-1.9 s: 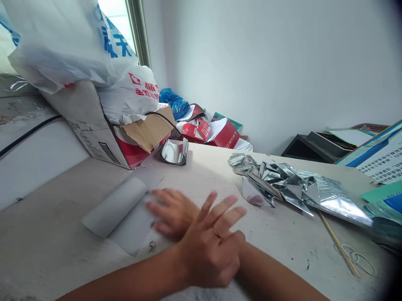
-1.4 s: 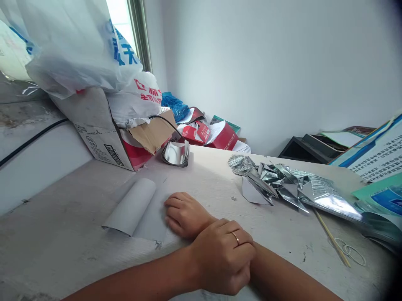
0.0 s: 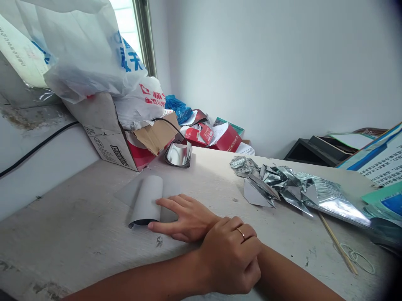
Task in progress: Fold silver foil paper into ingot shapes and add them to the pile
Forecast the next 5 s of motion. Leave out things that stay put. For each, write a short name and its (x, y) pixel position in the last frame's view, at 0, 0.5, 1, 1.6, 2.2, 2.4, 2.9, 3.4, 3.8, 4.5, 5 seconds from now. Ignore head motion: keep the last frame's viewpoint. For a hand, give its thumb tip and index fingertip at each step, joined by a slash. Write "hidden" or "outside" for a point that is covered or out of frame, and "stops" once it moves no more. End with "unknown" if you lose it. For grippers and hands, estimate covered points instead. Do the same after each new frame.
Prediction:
silver foil sheet with grey back: hidden hidden hidden (153, 198) (152, 198) (154, 198) (175, 177) (184, 178) (181, 182) (201, 209) (231, 235)
curled stack of grey-backed foil sheets: (146, 201) (147, 201) (146, 200) (146, 210) (146, 211) (148, 200) stops
left hand: (252, 256)/(253, 255) (250, 258)/(252, 260) (250, 261)/(251, 257) (250, 262)/(251, 256) (250, 259)/(251, 254) (249, 261)/(251, 253) (247, 254)/(251, 242) (248, 253)/(256, 236) (248, 254)/(256, 235) (236, 250)/(242, 257) (221, 209)/(227, 214)
right hand: (167, 230)/(150, 225) (166, 234)/(152, 222) (164, 231)/(153, 217) (174, 211)/(172, 213) (176, 209)/(167, 209) (179, 204)/(170, 203) (192, 180)/(193, 181) (200, 181)/(202, 183) (198, 182)/(201, 182) (221, 210)/(224, 207) (243, 240)/(248, 234)

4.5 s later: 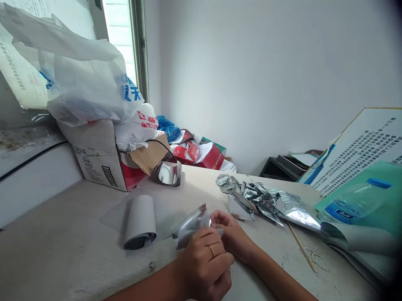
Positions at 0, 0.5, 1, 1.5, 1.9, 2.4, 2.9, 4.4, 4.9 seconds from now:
silver foil sheet with grey back: (193, 227) (221, 249) (218, 267) (219, 254) (221, 250) (223, 256) (242, 232) (225, 248) (226, 252)
left hand: (227, 262)/(232, 268) (211, 224)/(217, 229) (218, 249)/(221, 257) (215, 252)/(224, 257) (213, 245)/(221, 253) (221, 249)/(226, 259) (233, 242)/(236, 249) (207, 245)/(211, 226) (209, 243)/(219, 243)
right hand: (211, 226)/(214, 223) (231, 254)/(236, 248) (235, 263)/(227, 261) (233, 261)/(224, 257) (233, 272)/(228, 265) (235, 247)/(233, 246) (256, 214)/(257, 224) (240, 242)/(228, 216) (230, 251)/(228, 215)

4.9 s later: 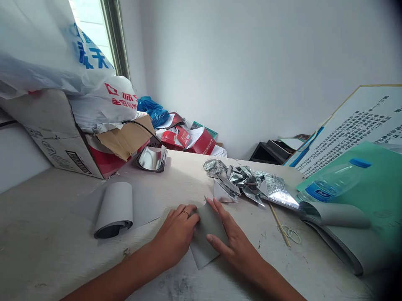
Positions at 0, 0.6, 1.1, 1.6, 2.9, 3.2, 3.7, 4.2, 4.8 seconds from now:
silver foil sheet with grey back: (205, 234) (203, 240) stops
right hand: (208, 234)/(210, 199) (205, 264)/(202, 210) (204, 258)/(198, 215) (202, 266)/(197, 215) (202, 267)/(198, 217) stops

